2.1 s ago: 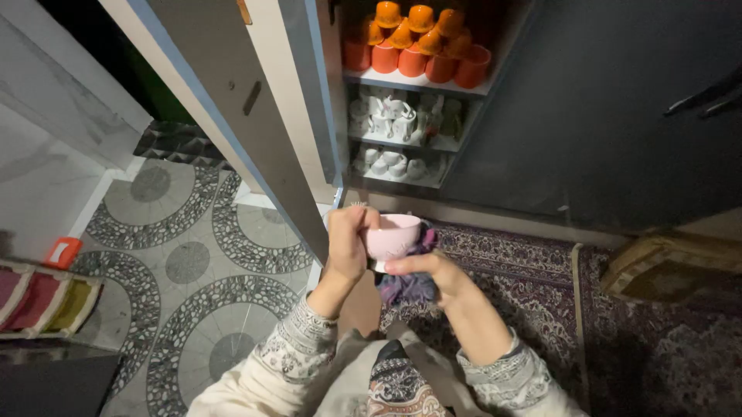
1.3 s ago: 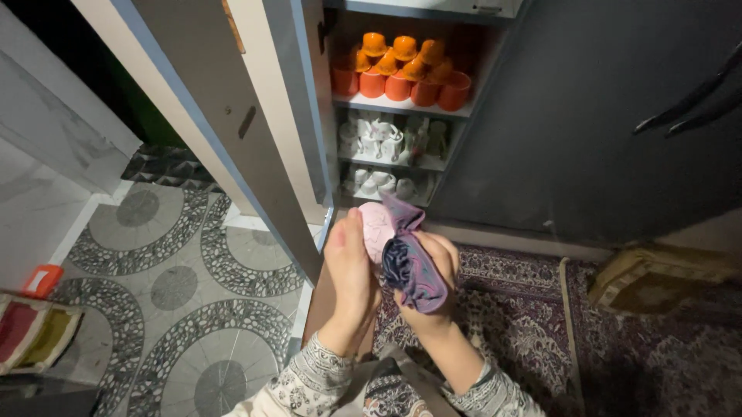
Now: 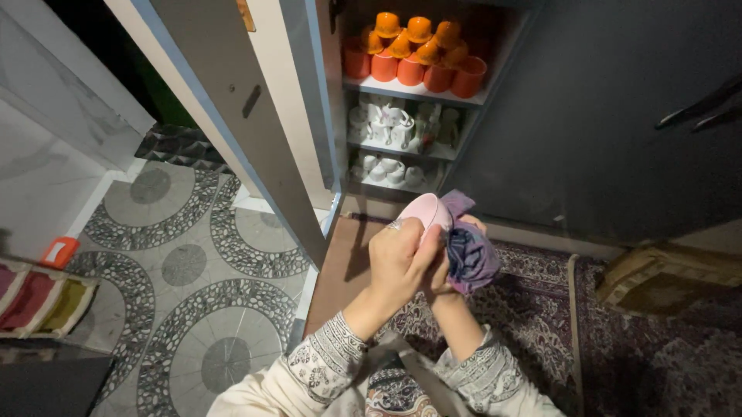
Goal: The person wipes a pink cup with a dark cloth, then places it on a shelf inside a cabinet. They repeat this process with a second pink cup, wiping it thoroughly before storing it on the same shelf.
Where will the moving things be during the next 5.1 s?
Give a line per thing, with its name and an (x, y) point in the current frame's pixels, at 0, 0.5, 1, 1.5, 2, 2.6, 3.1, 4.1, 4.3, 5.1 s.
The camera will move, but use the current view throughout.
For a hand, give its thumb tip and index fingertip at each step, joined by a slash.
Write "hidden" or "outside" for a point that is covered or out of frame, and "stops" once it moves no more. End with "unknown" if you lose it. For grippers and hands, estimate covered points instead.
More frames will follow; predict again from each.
pink teacup with white handle: (425, 217) (441, 242) (398, 280) (401, 249) (395, 244) (389, 233) (389, 238) (363, 243) (371, 240) (386, 271)
dark purple patterned cloth: (468, 249) (474, 277) (448, 268) (428, 268) (420, 270) (404, 264) (407, 266) (377, 277) (394, 260) (425, 278)
left hand: (438, 230)/(417, 248) (441, 280)/(426, 280) (398, 214)/(398, 245) (406, 227)/(406, 218) (378, 214)/(390, 202) (362, 203)/(369, 180) (382, 207)/(400, 207) (359, 212)/(380, 223) (362, 206)/(383, 207) (376, 218)/(393, 228)
right hand: (437, 251)/(430, 232) (472, 239)/(442, 232) (420, 304)/(407, 265) (429, 237)/(408, 232) (418, 236)/(395, 227) (380, 266)/(380, 237) (365, 278)/(365, 252) (349, 286)/(362, 237) (354, 273)/(362, 247) (408, 289)/(380, 255)

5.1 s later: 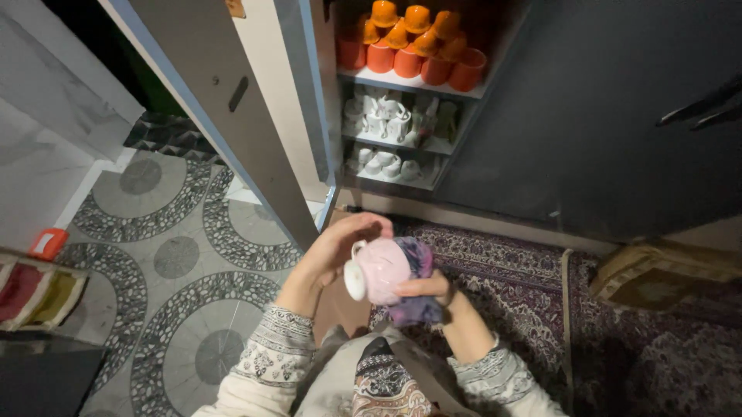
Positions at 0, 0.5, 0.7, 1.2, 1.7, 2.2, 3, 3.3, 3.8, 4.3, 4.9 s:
pink teacup with white handle: (378, 271) (389, 263) (380, 235) (407, 231) (394, 224) (392, 220) (396, 207) (377, 207) (367, 188) (365, 198) (366, 209)
dark purple patterned cloth: (417, 278) (440, 260) (420, 246) (439, 249) (426, 239) (419, 235) (414, 221) (395, 217) (393, 234) (396, 210) (428, 258)
left hand: (368, 217)/(385, 227) (372, 230)/(383, 236) (361, 209)/(368, 234) (383, 212)/(387, 237) (383, 223)/(378, 250) (386, 216)/(378, 239) (389, 196)/(387, 213) (361, 190)/(359, 216) (326, 178)/(346, 204) (363, 205)/(366, 219) (335, 206)/(358, 196)
right hand: (400, 289)/(372, 254) (426, 268)/(414, 258) (395, 263)/(412, 227) (411, 269)/(397, 237) (398, 252)/(423, 206) (381, 267)/(381, 241) (382, 252)/(374, 223) (380, 228)/(390, 196) (409, 176)/(362, 193) (378, 225)/(392, 206) (465, 203)/(428, 233)

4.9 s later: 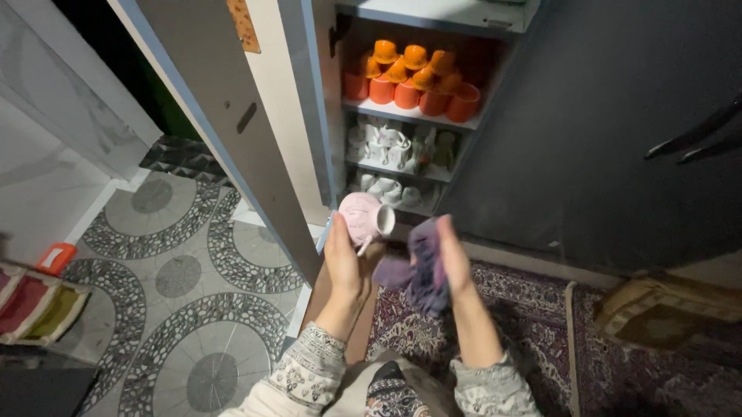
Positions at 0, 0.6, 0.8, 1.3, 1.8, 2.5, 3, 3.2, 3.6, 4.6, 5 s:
pink teacup with white handle: (364, 219) (393, 206) (398, 202) (399, 165) (411, 63) outside outside outside outside hidden hidden
dark purple patterned cloth: (422, 268) (423, 285) (436, 282) (434, 234) (444, 133) (416, 31) (414, 34) (422, 28) (417, 162) (225, 289) (89, 256)
left hand: (335, 215)/(357, 207) (391, 234)/(400, 226) (398, 232)/(406, 221) (396, 194)/(407, 184) (406, 119)/(405, 101) (388, 207)/(390, 195) (383, 205)/(385, 194) (385, 207)/(385, 191) (405, 207)/(384, 171) (135, 350)/(122, 339) (28, 370)/(21, 364)
right hand: (459, 215)/(423, 243) (416, 244)/(418, 238) (426, 239)/(422, 229) (424, 194)/(425, 191) (434, 97)/(439, 92) outside outside outside (421, 121)/(421, 118) (205, 283)/(214, 272) (58, 254)/(46, 240)

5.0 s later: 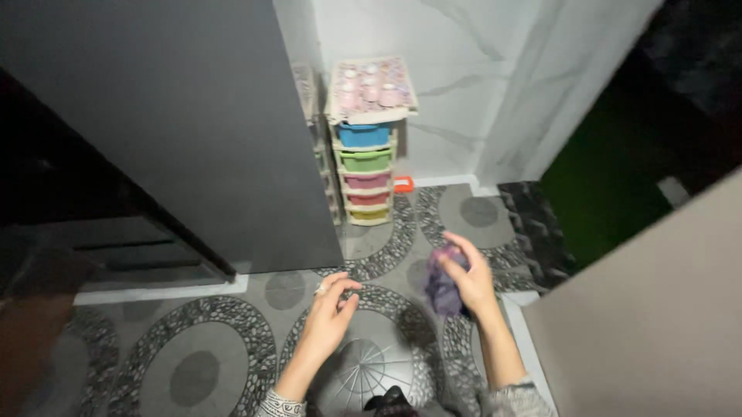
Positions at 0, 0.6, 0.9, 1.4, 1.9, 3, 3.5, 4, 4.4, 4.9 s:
pink teacup with white handle: (390, 95) (390, 95) (410, 79) (409, 77) (418, 35) (602, 91) (598, 201) (527, 230) (523, 238) (516, 274)
dark purple patterned cloth: (446, 279) (418, 153) (405, 138) (406, 137) (431, 161) (565, 267) (586, 307) (540, 308) (536, 348) (533, 358)
left hand: (355, 298)/(357, 288) (314, 282)/(315, 277) (348, 268)/(343, 263) (351, 263)/(346, 260) (384, 154)/(381, 140) (549, 220)/(560, 197) (554, 286)/(586, 262) (536, 280)/(551, 295) (504, 317)/(542, 294) (519, 314)/(539, 324)
right hand: (440, 261)/(443, 240) (407, 134)/(413, 134) (394, 114)/(398, 98) (393, 120)/(395, 112) (424, 139)/(416, 123) (558, 256)/(568, 244) (591, 292)/(585, 286) (520, 298)/(539, 295) (547, 327)/(543, 324) (506, 346)/(532, 345)

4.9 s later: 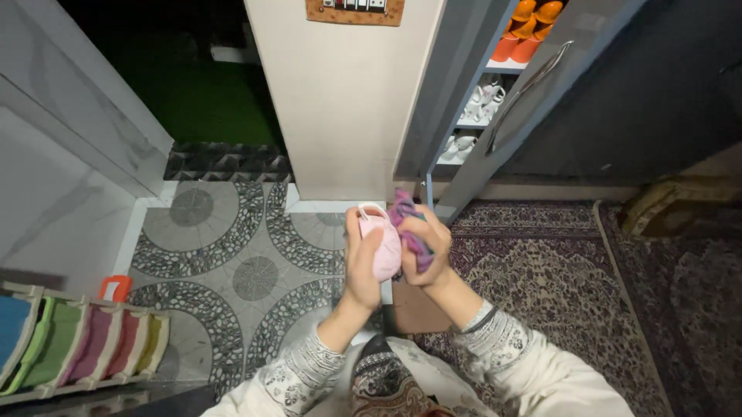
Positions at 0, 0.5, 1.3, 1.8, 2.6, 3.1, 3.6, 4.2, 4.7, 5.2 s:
pink teacup with white handle: (381, 246) (362, 238) (393, 267) (395, 257) (334, 252) (348, 239) (405, 229) (457, 258) (475, 201) (492, 185)
dark purple patterned cloth: (410, 232) (411, 228) (433, 234) (400, 297) (355, 223) (390, 255) (428, 260) (493, 258) (488, 220) (513, 198)
left hand: (371, 229)/(379, 214) (364, 236)/(349, 210) (390, 224)/(409, 224) (383, 228)/(397, 226) (310, 228)/(324, 223) (324, 211)/(337, 205) (394, 203)/(403, 202) (470, 237)/(462, 237) (482, 207)/(467, 208) (486, 195)/(492, 196)
right hand: (398, 250)/(401, 229) (411, 212)/(396, 205) (411, 255)/(420, 217) (374, 301)/(391, 246) (335, 288)/(323, 256) (382, 278)/(355, 215) (397, 268)/(403, 237) (483, 249)/(470, 227) (459, 228)/(504, 190) (488, 212)/(536, 179)

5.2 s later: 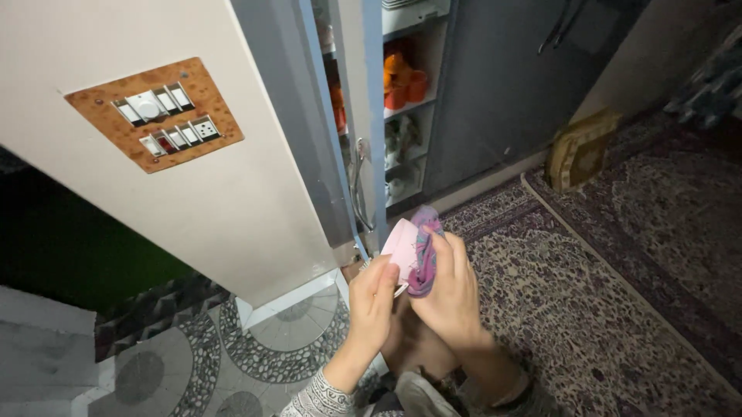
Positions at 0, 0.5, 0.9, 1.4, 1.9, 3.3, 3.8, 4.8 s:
pink teacup with white handle: (399, 251) (432, 223) (455, 186) (455, 194) (470, 172) (519, 183) (534, 185) (493, 217)
dark purple patterned cloth: (423, 253) (461, 263) (491, 190) (512, 166) (458, 191) (527, 201) (549, 184) (532, 164)
left hand: (396, 267)/(405, 261) (435, 260)/(437, 252) (459, 204)/(461, 202) (448, 210)/(444, 206) (483, 186)/(475, 189) (561, 181)/(548, 193) (544, 180)/(530, 195) (453, 208)/(465, 221)
right hand: (410, 274)/(432, 229) (457, 254)/(429, 238) (481, 206)/(482, 181) (500, 186)/(487, 178) (469, 181)/(442, 179) (530, 219)/(496, 205) (555, 207)/(496, 164) (526, 179)/(494, 171)

